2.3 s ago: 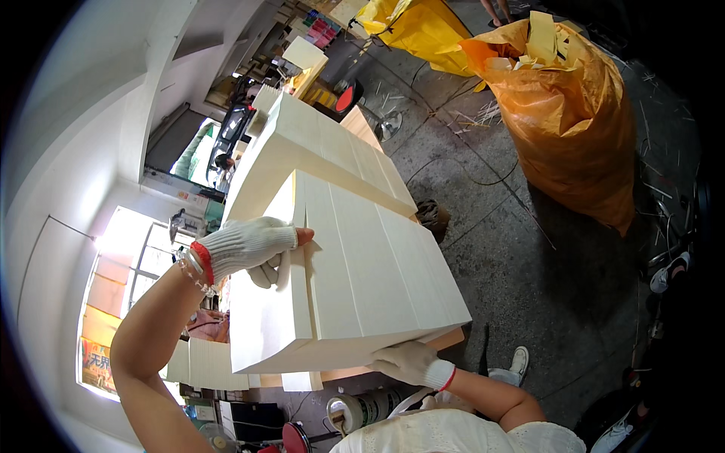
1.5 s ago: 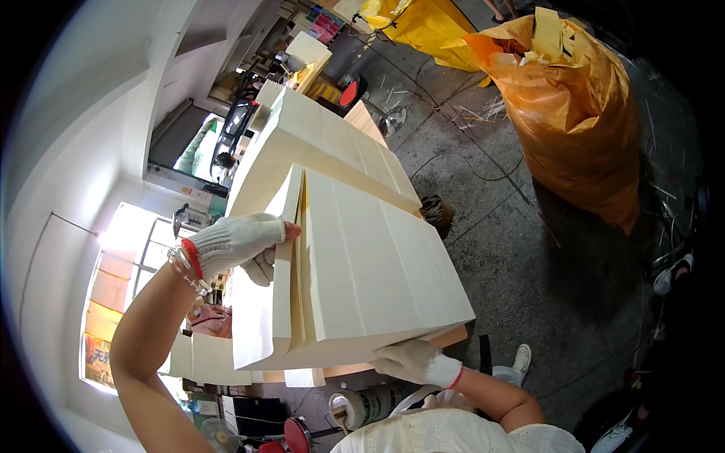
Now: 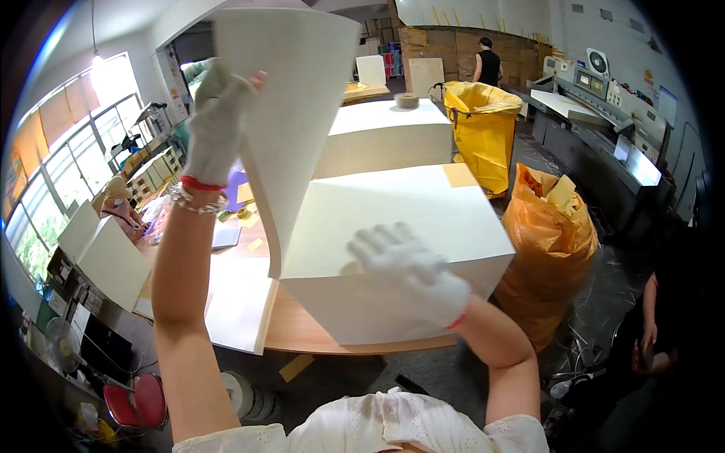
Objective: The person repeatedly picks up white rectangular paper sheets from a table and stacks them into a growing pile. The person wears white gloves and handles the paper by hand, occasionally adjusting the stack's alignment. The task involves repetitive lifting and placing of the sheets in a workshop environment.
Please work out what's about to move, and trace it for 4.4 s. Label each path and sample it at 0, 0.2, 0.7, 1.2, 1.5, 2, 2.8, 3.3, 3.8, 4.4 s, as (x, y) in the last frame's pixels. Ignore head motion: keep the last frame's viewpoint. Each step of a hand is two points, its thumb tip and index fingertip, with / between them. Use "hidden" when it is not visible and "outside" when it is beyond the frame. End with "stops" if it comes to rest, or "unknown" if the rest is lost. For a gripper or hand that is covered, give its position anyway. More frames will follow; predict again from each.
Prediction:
bundle of white paper sheets: (285, 119) (156, 165) (103, 208) (213, 268) (236, 296) (248, 302) (245, 305) (248, 304) (253, 304) (245, 338)
left hand: (248, 87)/(252, 72) (175, 121)/(176, 106) (144, 164)/(145, 163) (227, 247)/(205, 227) (225, 284)/(218, 278) (220, 296)/(220, 301) (206, 334)/(208, 331) (208, 340)/(205, 330) (245, 262)/(241, 255) (243, 246)/(242, 240)
right hand: (365, 277)/(363, 253) (295, 292)/(297, 268) (257, 290)/(259, 256) (276, 314)/(265, 308) (255, 316)/(269, 315) (253, 328)/(277, 316) (261, 354)/(260, 332) (257, 355)/(256, 334) (333, 389)/(344, 372) (361, 396)/(369, 379)

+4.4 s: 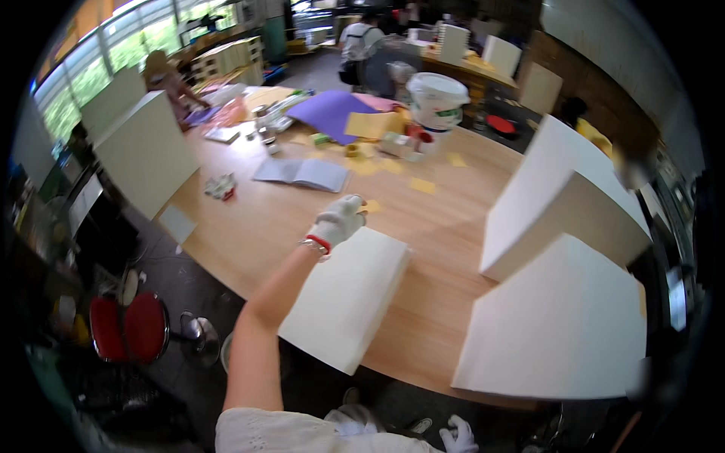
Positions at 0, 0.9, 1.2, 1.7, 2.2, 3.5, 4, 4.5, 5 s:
bundle of white paper sheets: (578, 317) (578, 317) (582, 315) (577, 313) (584, 319) (573, 320) (578, 323) (571, 317) (603, 300)
left hand: (359, 217)/(358, 205) (638, 327)/(627, 319) (632, 329)/(626, 321) (625, 318)/(621, 318) (630, 319)/(630, 316) (622, 317)/(623, 321) (627, 322)/(626, 319) (629, 313)/(621, 309) (621, 374)/(640, 343)
right hand: (440, 432)/(453, 417) (567, 407)/(569, 401) (580, 402)/(582, 395) (579, 399)/(584, 393) (579, 400)/(584, 392) (576, 401)/(581, 396) (577, 400)/(580, 395) (614, 383)/(623, 373) (632, 361)/(632, 346)

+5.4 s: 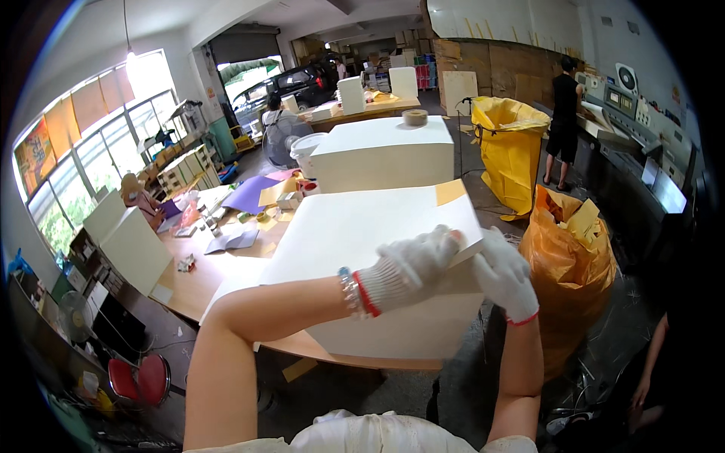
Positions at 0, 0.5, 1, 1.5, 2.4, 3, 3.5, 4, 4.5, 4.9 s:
bundle of white paper sheets: (362, 232) (239, 155) (167, 192) (216, 263) (234, 293) (228, 296) (225, 298) (255, 331) stops
left hand: (442, 267)/(450, 235) (190, 120)/(195, 112) (150, 172)/(152, 169) (214, 248)/(194, 234) (226, 287)/(227, 285) (213, 332)/(213, 320) (208, 329)/(209, 322) (200, 325)/(199, 314) (285, 221)/(299, 203) (447, 221)/(420, 220)
right hand: (474, 257)/(471, 246) (285, 302)/(283, 282) (258, 299)/(260, 268) (269, 316)/(274, 308) (255, 325)/(280, 314) (253, 349)/(257, 323) (252, 351)/(254, 327) (254, 360)/(260, 344) (381, 361)/(387, 347) (464, 319)/(486, 296)

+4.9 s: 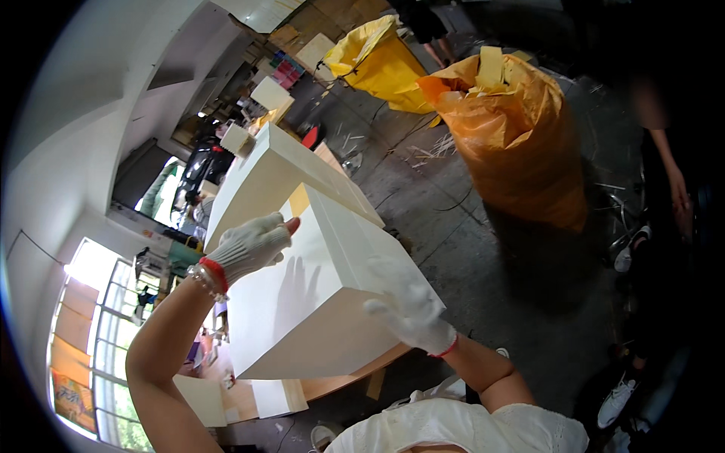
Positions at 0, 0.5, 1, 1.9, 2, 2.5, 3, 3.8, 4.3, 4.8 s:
bundle of white paper sheets: (283, 283) (274, 295) (275, 297) (276, 298) (275, 300) (271, 296) (271, 274) (175, 317) (170, 341) (237, 354)
left hand: (294, 230)/(282, 243) (322, 228)/(301, 247) (315, 227)/(294, 241) (321, 230)/(304, 247) (320, 231)/(303, 249) (301, 226)/(287, 247) (317, 304)/(299, 268) (132, 345)/(126, 331) (148, 361)/(143, 355) (221, 356)/(202, 348)
right hand: (370, 308)/(377, 269) (349, 317)/(353, 266) (352, 316)/(353, 271) (353, 320)/(355, 269) (353, 320)/(355, 269) (354, 288)/(351, 247) (323, 306)/(313, 265) (256, 392)/(249, 370) (241, 392)/(223, 368) (279, 371)/(280, 362)

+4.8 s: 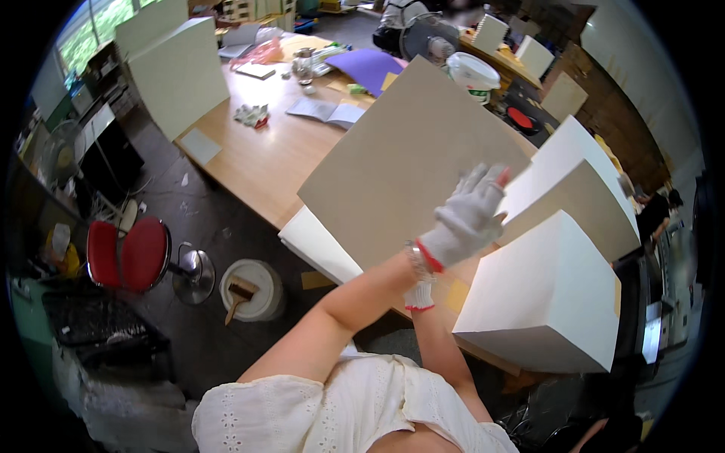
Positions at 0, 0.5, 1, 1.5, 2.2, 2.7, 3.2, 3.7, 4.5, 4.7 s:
bundle of white paper sheets: (402, 170) (362, 211) (366, 217) (363, 217) (360, 217) (364, 213) (347, 226) stops
bundle of white paper sheets: (587, 283) (587, 283) (587, 283) (587, 283) (587, 283) (587, 283) (587, 283) (587, 283) (602, 294) (603, 293)
left hand: (487, 211)/(497, 174) (285, 233)/(292, 217) (321, 196)/(311, 195) (289, 228)/(295, 211) (284, 229)/(291, 221) (284, 228)/(283, 225) (326, 197)/(334, 170) (589, 345)/(607, 342) (595, 357)/(606, 357) (597, 355)/(610, 355)
right hand: (418, 254)/(416, 240) (366, 283)/(387, 257) (359, 296)/(377, 270) (358, 299)/(377, 271) (360, 296)/(375, 271) (358, 297)/(373, 272) (438, 357)/(438, 342) (586, 382)/(590, 374) (578, 370)/(583, 361) (576, 370)/(583, 361)

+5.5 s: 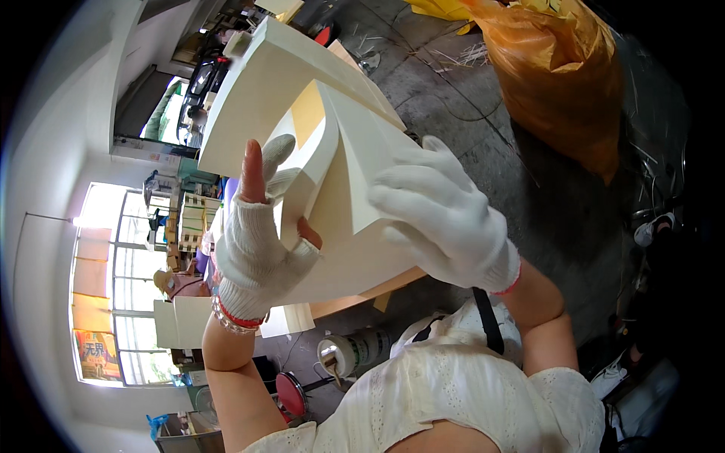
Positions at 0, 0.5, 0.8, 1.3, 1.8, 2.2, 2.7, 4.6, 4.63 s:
bundle of white paper sheets: (297, 153) (276, 195) (169, 213) (183, 253) (169, 285) (234, 278) (274, 293) (278, 285) (278, 285)
left hand: (296, 224)/(255, 136) (305, 237)/(288, 203) (135, 246)/(129, 242) (147, 294)/(140, 283) (166, 302)/(162, 302) (221, 279)/(200, 278) (278, 334)/(271, 327) (238, 235)/(237, 224) (235, 234)/(234, 223)
right hand: (406, 227)/(389, 197) (376, 222)/(337, 198) (363, 227)/(338, 208) (267, 312)/(253, 303) (245, 312)/(227, 284) (283, 297)/(286, 283) (300, 327)/(291, 304) (368, 317)/(379, 302) (371, 314)/(382, 299)

